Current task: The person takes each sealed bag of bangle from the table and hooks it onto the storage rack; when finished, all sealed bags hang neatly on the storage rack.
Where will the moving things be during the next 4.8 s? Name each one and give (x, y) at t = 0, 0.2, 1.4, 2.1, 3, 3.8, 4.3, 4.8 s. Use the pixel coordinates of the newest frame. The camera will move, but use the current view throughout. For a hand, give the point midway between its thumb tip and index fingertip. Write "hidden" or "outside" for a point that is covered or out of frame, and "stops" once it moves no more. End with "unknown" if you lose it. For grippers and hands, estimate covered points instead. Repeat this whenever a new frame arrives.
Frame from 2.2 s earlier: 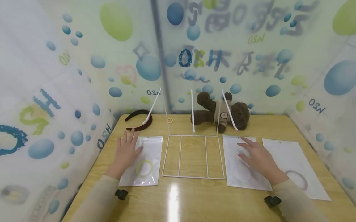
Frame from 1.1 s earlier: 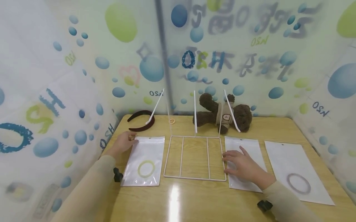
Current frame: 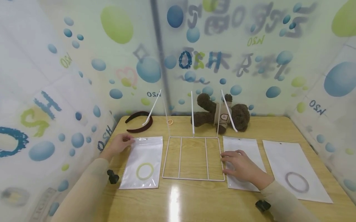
sealed bag with yellow-green bangle: (143, 162) (143, 162) (142, 159) (143, 158) (140, 148) (146, 137) (153, 125) (158, 120)
left hand: (131, 140) (131, 139) (125, 136) (120, 136) (112, 124) (124, 114) (132, 105) (135, 103)

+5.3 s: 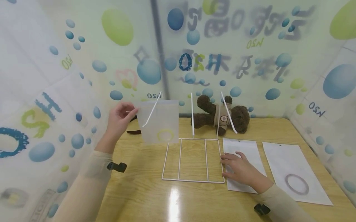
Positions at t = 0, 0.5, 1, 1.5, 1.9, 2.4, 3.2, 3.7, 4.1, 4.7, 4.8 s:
left hand: (132, 108) (130, 125) (143, 148) (160, 166) (163, 170) stops
right hand: (219, 169) (219, 169) (219, 169) (219, 169) (219, 169) (220, 168) (244, 147) (250, 141) stops

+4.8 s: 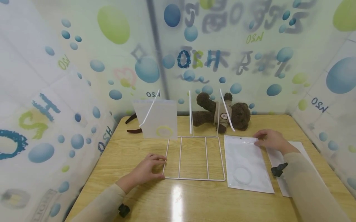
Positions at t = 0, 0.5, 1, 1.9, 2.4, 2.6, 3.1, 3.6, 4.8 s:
sealed bag with white bangle: (246, 163) (247, 162) (246, 163) (241, 162) (229, 165) (221, 163) (213, 161) (205, 150) (204, 130)
right hand: (252, 141) (253, 139) (254, 140) (250, 141) (237, 146) (234, 148) (220, 141) (211, 130) (208, 108)

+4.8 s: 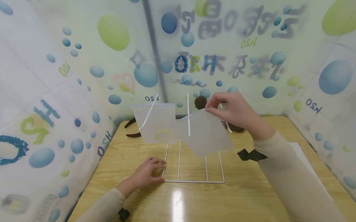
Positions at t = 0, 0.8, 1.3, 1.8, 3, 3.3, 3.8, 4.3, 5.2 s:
sealed bag with white bangle: (202, 132) (193, 128) stops
sealed bag with purple bangle: (298, 152) (298, 152) (298, 152) (298, 152) (298, 152) (298, 152) (293, 169) stops
right hand: (204, 110) (217, 107) (252, 123) (273, 140) (289, 149) (290, 148) (289, 144) stops

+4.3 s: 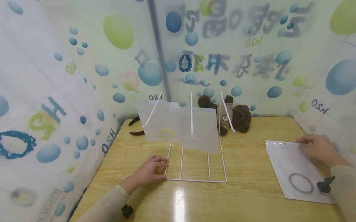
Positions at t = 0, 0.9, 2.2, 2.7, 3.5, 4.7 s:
sealed bag with purple bangle: (297, 170) (296, 170) (279, 161) (270, 159) (250, 155) (240, 148)
right hand: (296, 145) (295, 143) (289, 135) (281, 135) (262, 137) (246, 124)

